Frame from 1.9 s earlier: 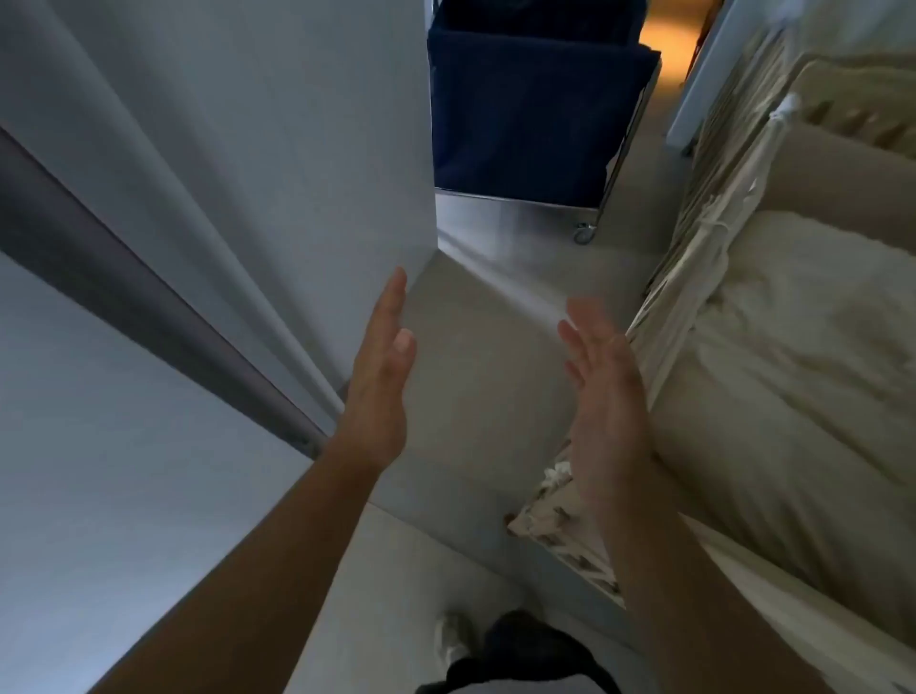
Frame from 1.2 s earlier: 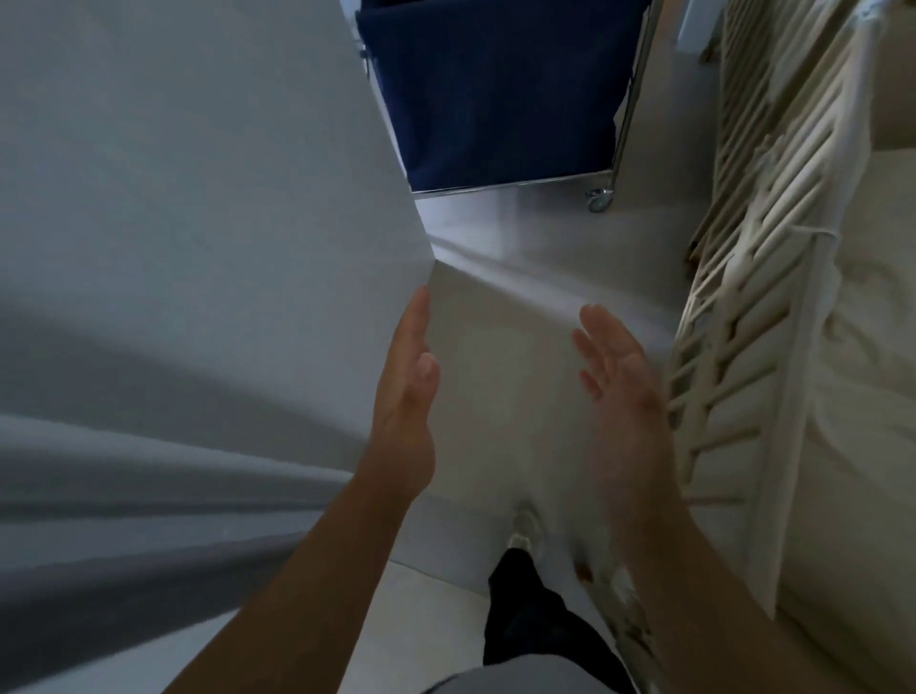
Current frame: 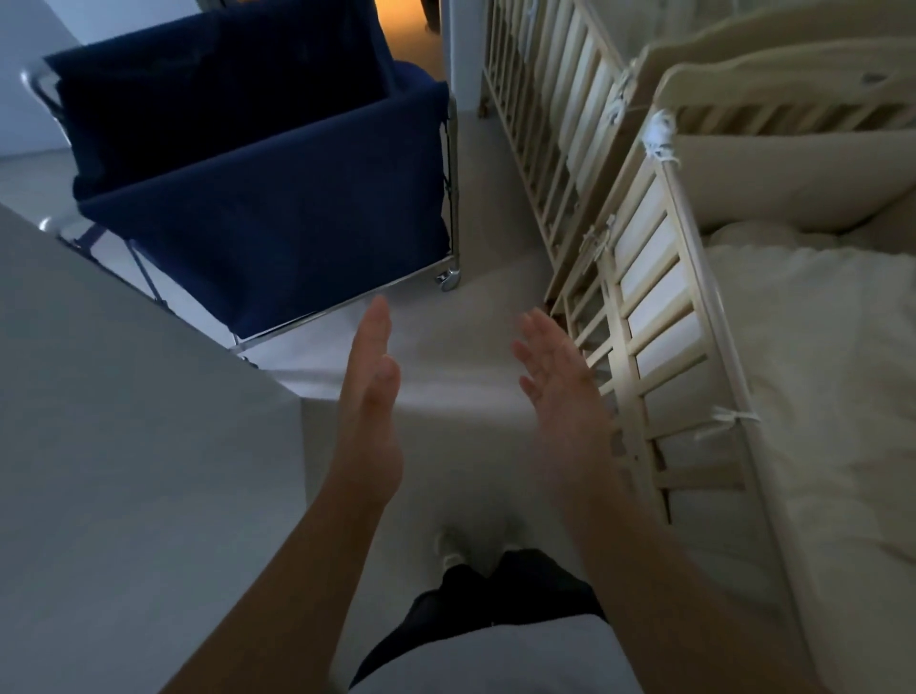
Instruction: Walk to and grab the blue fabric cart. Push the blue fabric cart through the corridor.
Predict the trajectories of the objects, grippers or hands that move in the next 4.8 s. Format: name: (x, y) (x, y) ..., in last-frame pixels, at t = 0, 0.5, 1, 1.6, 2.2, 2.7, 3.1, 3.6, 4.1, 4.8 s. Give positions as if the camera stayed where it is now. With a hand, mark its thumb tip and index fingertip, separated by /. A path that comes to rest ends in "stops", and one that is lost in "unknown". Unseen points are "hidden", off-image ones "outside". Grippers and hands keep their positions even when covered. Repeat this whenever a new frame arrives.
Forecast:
left hand: (392, 350)/(386, 299) (417, 158)/(404, 146) (462, 35)/(443, 38) outside outside outside (410, 53)/(392, 100) (399, 73)/(392, 123) (369, 75)/(351, 123) (309, 98)/(273, 128)
right hand: (550, 343)/(517, 317) (526, 168)/(507, 164) (544, 23)/(521, 39) outside outside outside outside (345, 3)/(320, 9) (332, 6)/(308, 6) (294, 12)/(271, 9)

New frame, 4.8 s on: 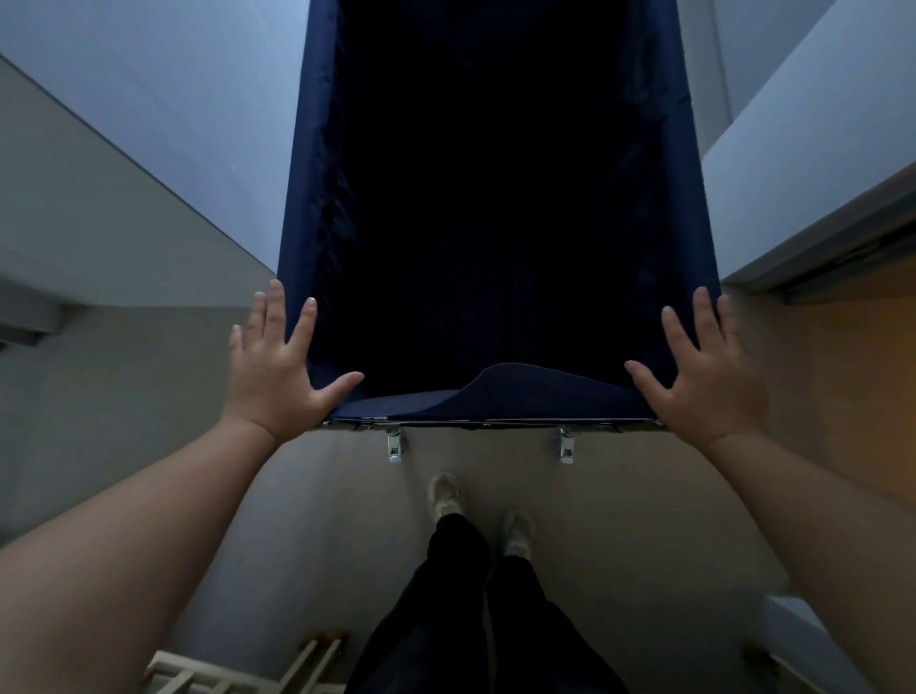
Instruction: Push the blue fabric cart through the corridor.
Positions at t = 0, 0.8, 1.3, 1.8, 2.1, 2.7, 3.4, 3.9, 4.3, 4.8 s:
left hand: (356, 373)/(310, 308) (362, 267)/(323, 212) (374, 179)/(337, 138) (383, 99)/(344, 72) (386, 65)/(345, 45) (383, 15)/outside outside outside outside outside
right hand: (637, 359)/(673, 310) (609, 277)/(654, 231) (609, 184)/(649, 146) (610, 94)/(651, 66) (609, 65)/(651, 38) (602, 18)/outside outside outside outside outside

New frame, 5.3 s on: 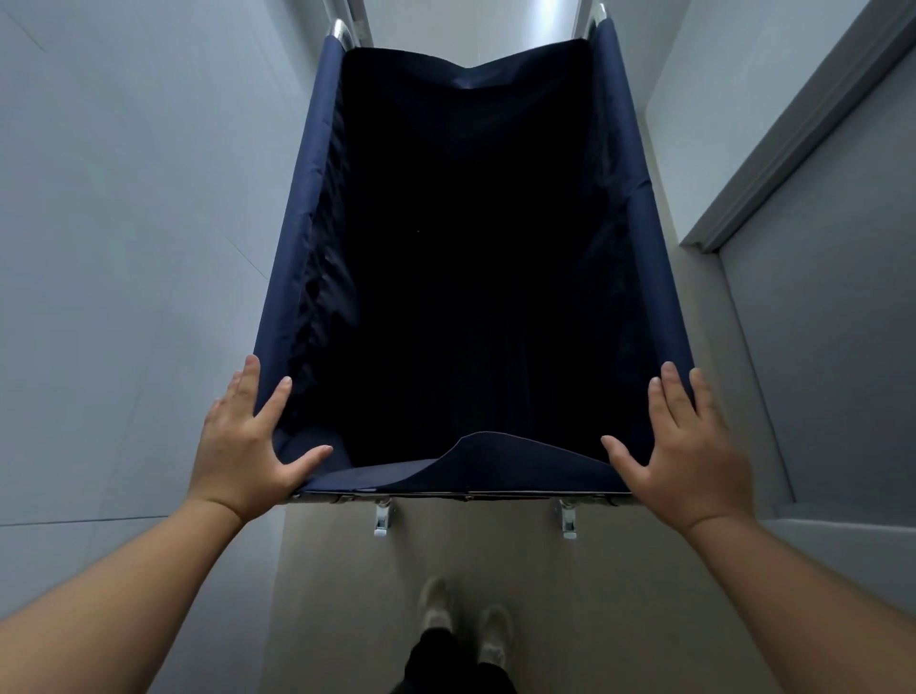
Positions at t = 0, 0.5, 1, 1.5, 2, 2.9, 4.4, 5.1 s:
left hand: (329, 438)/(289, 384) (339, 362)/(302, 314) (339, 301)/(312, 261) (343, 247)/(320, 214) (355, 194)/(333, 169) (369, 120)/(347, 103) (379, 2)/(351, 13) outside
right hand: (610, 433)/(654, 390) (600, 350)/(642, 315) (590, 292)/(628, 265) (579, 241)/(618, 218) (576, 187)/(613, 170) (571, 104)/(601, 91) (540, 11)/outside outside

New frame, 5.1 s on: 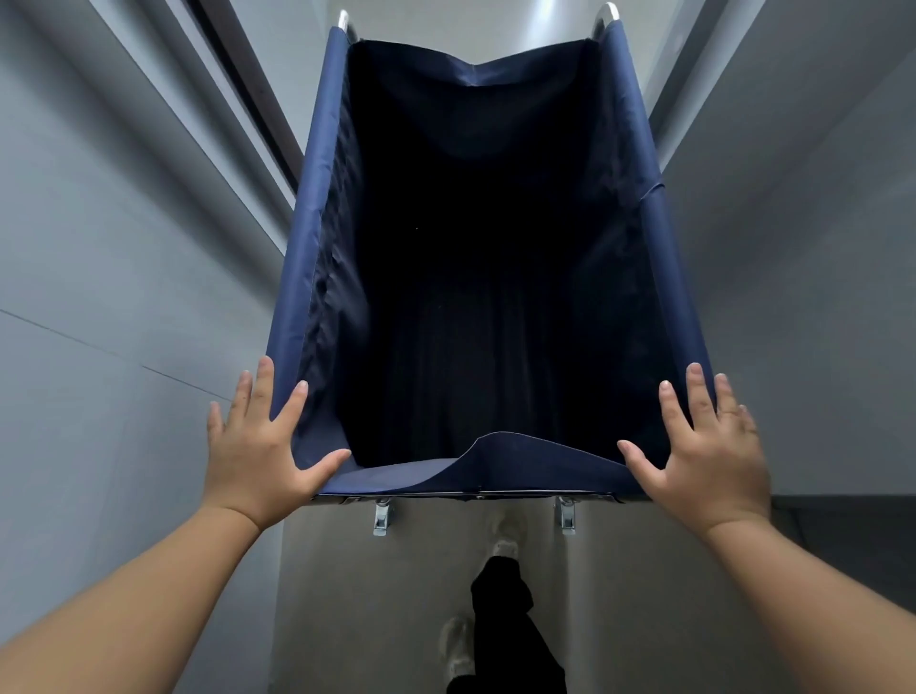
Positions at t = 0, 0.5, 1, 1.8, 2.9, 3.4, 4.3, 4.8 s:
left hand: (349, 449)/(304, 396) (354, 368)/(315, 325) (366, 297)/(330, 265) (378, 197)/(344, 175) (391, 99)/(369, 80) (399, 50)/(375, 46) (392, 27)/outside outside
right hand: (630, 436)/(673, 392) (626, 350)/(664, 317) (618, 273)/(655, 246) (602, 184)/(637, 159) (590, 90)/(620, 77) (589, 47)/(612, 40) outside outside

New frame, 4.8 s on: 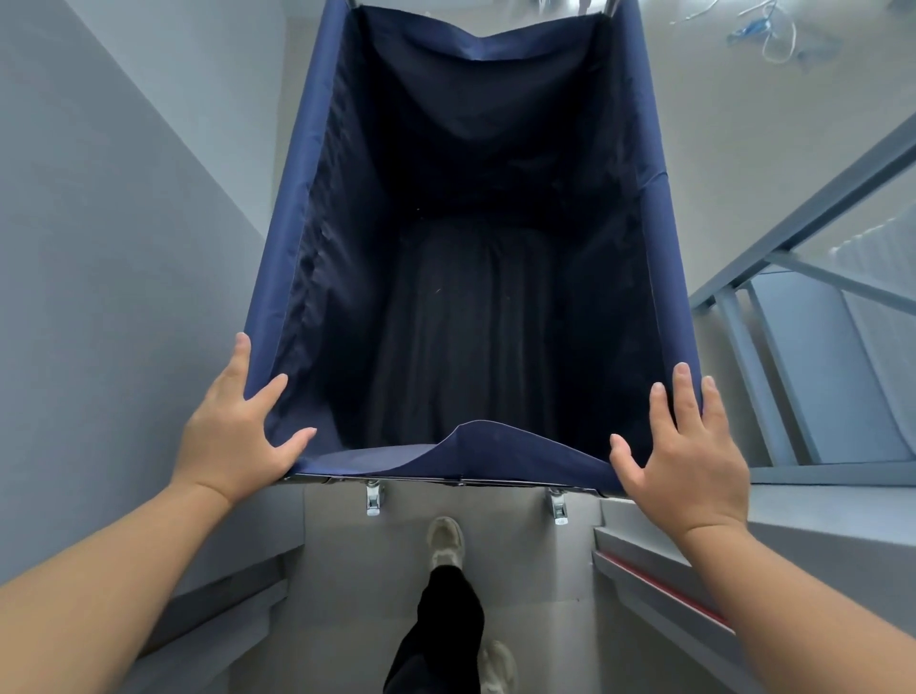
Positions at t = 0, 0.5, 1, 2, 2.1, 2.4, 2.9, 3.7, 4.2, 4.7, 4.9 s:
left hand: (307, 433)/(283, 383) (322, 330)/(301, 289) (344, 268)/(324, 231) (389, 164)/(366, 121) (392, 154)/(369, 111) (401, 124)/(376, 85) (411, 73)/(389, 35) (435, 21)/outside outside outside outside
right hand: (620, 434)/(656, 395) (605, 341)/(642, 311) (607, 276)/(640, 249) (624, 130)/(652, 118) (625, 119)/(653, 108) (625, 87)/(652, 74) (621, 35)/(649, 25) outside outside outside outside

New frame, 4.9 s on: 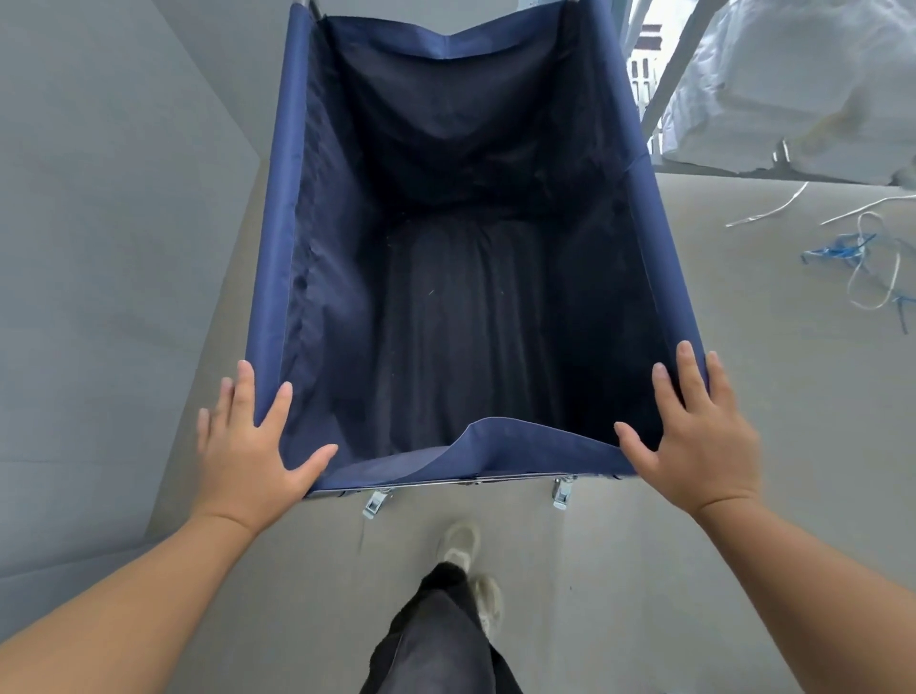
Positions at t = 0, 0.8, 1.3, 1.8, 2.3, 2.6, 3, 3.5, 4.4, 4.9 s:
left hand: (330, 449)/(287, 397) (396, 321)/(338, 309) (444, 294)/(384, 276) (502, 283)/(441, 268) (587, 281)/(513, 283) (643, 280)/(558, 300) (735, 306)/(636, 333) (854, 362)/(756, 376) outside/(843, 329) (882, 252)/(807, 293)
right hand: (626, 417)/(662, 375) (651, 286)/(676, 244) (682, 230)/(702, 190) (721, 189)/(730, 153) (789, 172)/(781, 144) (829, 176)/(815, 151) (899, 169)/(877, 160) outside outside/(899, 77) (882, 70)/(836, 45)

